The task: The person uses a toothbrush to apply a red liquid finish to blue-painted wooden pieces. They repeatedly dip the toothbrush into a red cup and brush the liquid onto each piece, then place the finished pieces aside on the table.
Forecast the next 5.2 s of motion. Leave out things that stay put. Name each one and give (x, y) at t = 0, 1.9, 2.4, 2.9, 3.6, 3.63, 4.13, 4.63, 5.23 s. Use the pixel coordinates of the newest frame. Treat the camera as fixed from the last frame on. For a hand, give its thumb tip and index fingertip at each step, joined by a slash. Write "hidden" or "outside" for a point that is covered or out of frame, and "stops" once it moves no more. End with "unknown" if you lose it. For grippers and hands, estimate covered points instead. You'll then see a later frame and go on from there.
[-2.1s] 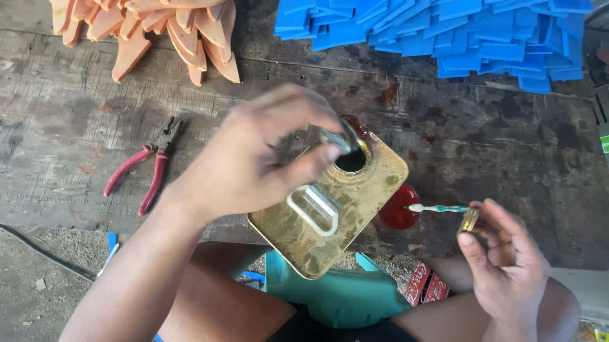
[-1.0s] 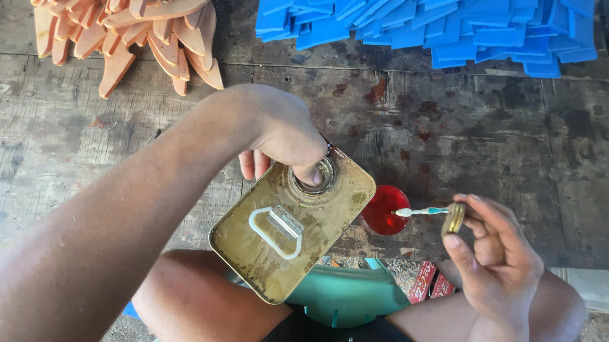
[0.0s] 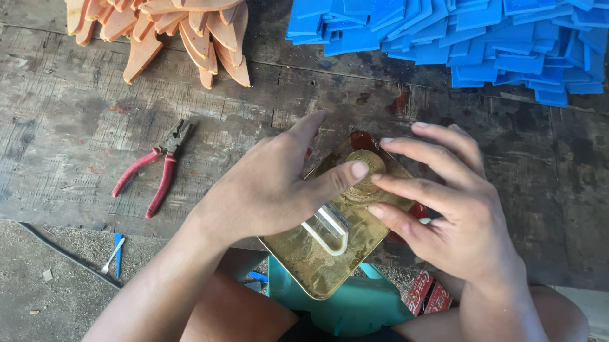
gold rectangular tin can: (328, 223) (111, 327) hidden hidden hidden hidden hidden hidden hidden
gold screw cap: (363, 176) (84, 312) hidden hidden hidden hidden hidden hidden hidden
white and green toothbrush: (425, 220) (425, 220) (425, 220) (425, 220) (425, 220) (425, 220) (425, 220) (425, 220) (464, 203)
left hand: (362, 171)/(322, 119) (128, 328)/(51, 293) (193, 274)/(162, 265) (120, 200)/(116, 189) (172, 286)/(168, 289) (179, 284)/(175, 287) (169, 260)/(166, 262) (135, 213)/(118, 199) (340, 196)/(348, 169)

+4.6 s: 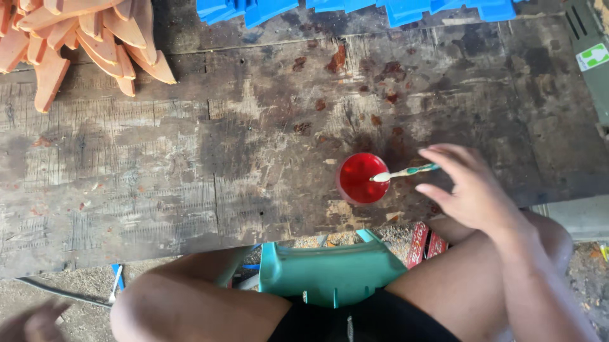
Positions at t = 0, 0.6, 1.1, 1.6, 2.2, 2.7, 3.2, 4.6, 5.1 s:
white and green toothbrush: (407, 172) (417, 159) (399, 153) (389, 153) (390, 147) (399, 143) (463, 100) (438, 139) (385, 176)
flat blue strip: hidden hidden hidden hidden outside (265, 143) (347, 169) (332, 223) (284, 193)
left hand: (65, 253)/(44, 245) (290, 180)/(293, 150) (319, 132)/(316, 97) outside outside (248, 210)/(253, 170) (306, 253)/(312, 198) (319, 235)/(333, 206) (254, 198)/(284, 185)
right hand: (426, 188)/(426, 156) (402, 180)/(395, 167) (401, 168)/(386, 168) (397, 166)/(380, 173) (394, 161)/(378, 168) (402, 156)/(386, 161) (429, 137)/(423, 131) (395, 167)/(399, 153) (420, 201)/(407, 178)

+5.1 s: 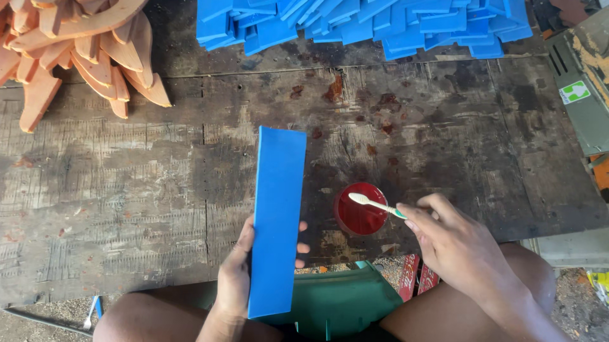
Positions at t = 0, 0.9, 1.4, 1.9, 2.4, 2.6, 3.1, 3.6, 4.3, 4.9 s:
white and green toothbrush: (379, 205) (379, 237) (461, 203) (360, 184) (377, 166) (343, 243) (357, 225) (365, 198) (390, 194) (371, 208)
flat blue strip: (277, 221) (290, 224) (292, 183) (329, 212) (331, 219) (331, 215) (330, 214) (320, 210) (296, 191) (298, 192)
left hand: (246, 227)/(276, 212) (261, 229)/(291, 222) (257, 189)/(290, 180) (304, 215)/(327, 190) (298, 223)/(331, 201) (279, 219)/(326, 200) (259, 221)/(325, 198) (257, 223)/(312, 193) (234, 209)/(295, 186) (232, 210)/(295, 185)
right hand: (414, 232)/(401, 208) (406, 257)/(399, 236) (490, 230)/(465, 219) (383, 200)/(376, 184) (393, 203)/(384, 184) (376, 237)/(363, 222) (384, 229)/(369, 215) (392, 218)/(382, 201) (416, 207)/(411, 190) (402, 228)/(393, 212)

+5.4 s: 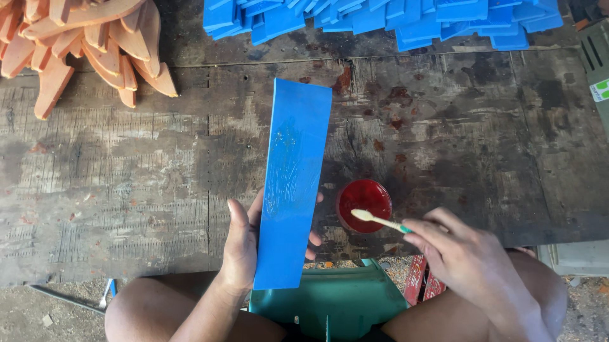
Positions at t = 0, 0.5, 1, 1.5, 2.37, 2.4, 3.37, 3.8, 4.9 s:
white and green toothbrush: (383, 221) (385, 252) (408, 194) (365, 215) (360, 234) (363, 227) (416, 187) (378, 233) (374, 207)
flat blue strip: (292, 184) (294, 184) (312, 207) (326, 224) (320, 254) (321, 257) (325, 257) (319, 257) (332, 259)
left hand: (225, 200)/(292, 179) (242, 198)/(294, 178) (281, 205)/(311, 186) (289, 229)/(324, 199) (287, 223)/(340, 229) (289, 225)/(343, 236) (296, 230)/(348, 244) (284, 225)/(344, 240) (310, 232)/(352, 231)
right hand: (414, 242)/(413, 223) (422, 252)/(413, 248) (426, 213)/(422, 196) (390, 222)/(385, 204) (383, 238)/(376, 224) (388, 232)/(382, 217) (438, 201)/(439, 184) (406, 239)/(398, 224) (400, 229)/(396, 211)

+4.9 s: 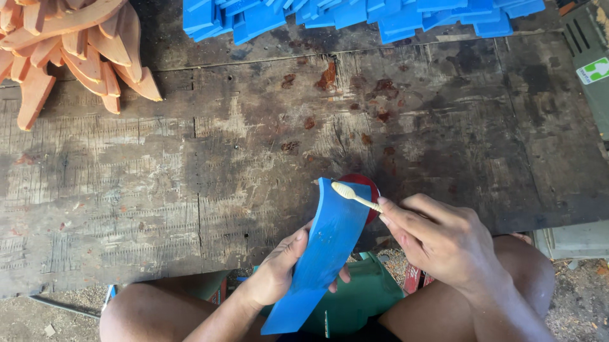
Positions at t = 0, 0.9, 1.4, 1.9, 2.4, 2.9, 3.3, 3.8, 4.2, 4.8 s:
white and green toothbrush: (362, 200) (359, 199) (373, 215) (376, 194) (352, 235) (380, 180) (340, 223) (340, 246) (340, 251) (322, 264)
flat blue strip: (323, 255) (319, 257) (325, 259) (327, 260) (323, 259) (324, 260) (306, 248) (299, 244) (295, 241) (293, 238)
left hand: (299, 229)/(343, 226) (270, 229)/(342, 215) (304, 233)/(339, 211) (308, 239)/(347, 217) (305, 234)/(342, 215) (298, 234)/(343, 223) (242, 210)/(319, 197) (235, 205)/(306, 187) (230, 198)/(308, 186) (230, 198)/(307, 186)
right hand: (388, 221)/(384, 203) (382, 226)/(373, 207) (402, 217)/(395, 198) (406, 215)/(402, 195) (386, 239)/(376, 221) (403, 208)/(405, 191) (367, 238)/(364, 222) (369, 247)/(364, 235) (360, 256)/(355, 244) (345, 258)/(343, 248)

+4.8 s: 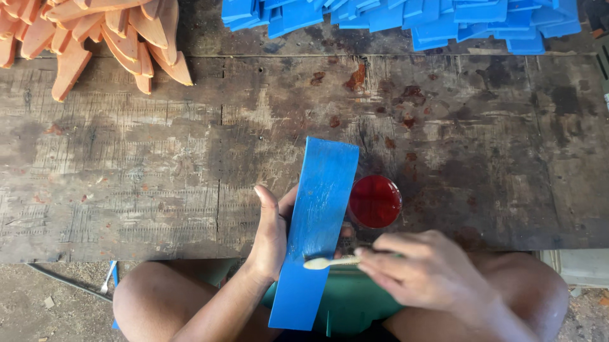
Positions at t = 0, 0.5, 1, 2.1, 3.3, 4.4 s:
white and green toothbrush: (339, 261) (362, 197) (357, 202) (351, 218) (331, 262) (412, 171)
flat blue strip: (313, 233) (327, 242) (327, 244) (316, 233) (303, 229) (341, 265)
left hand: (256, 187)/(329, 183) (265, 199)/(345, 198) (272, 208)/(342, 193) (252, 191)/(329, 183) (255, 185)/(325, 190) (325, 226)/(363, 222)
right hand: (363, 258)/(362, 247) (378, 224)/(379, 208) (376, 223)/(378, 210) (366, 246)/(364, 237) (349, 271)/(346, 257) (398, 203)/(403, 173)

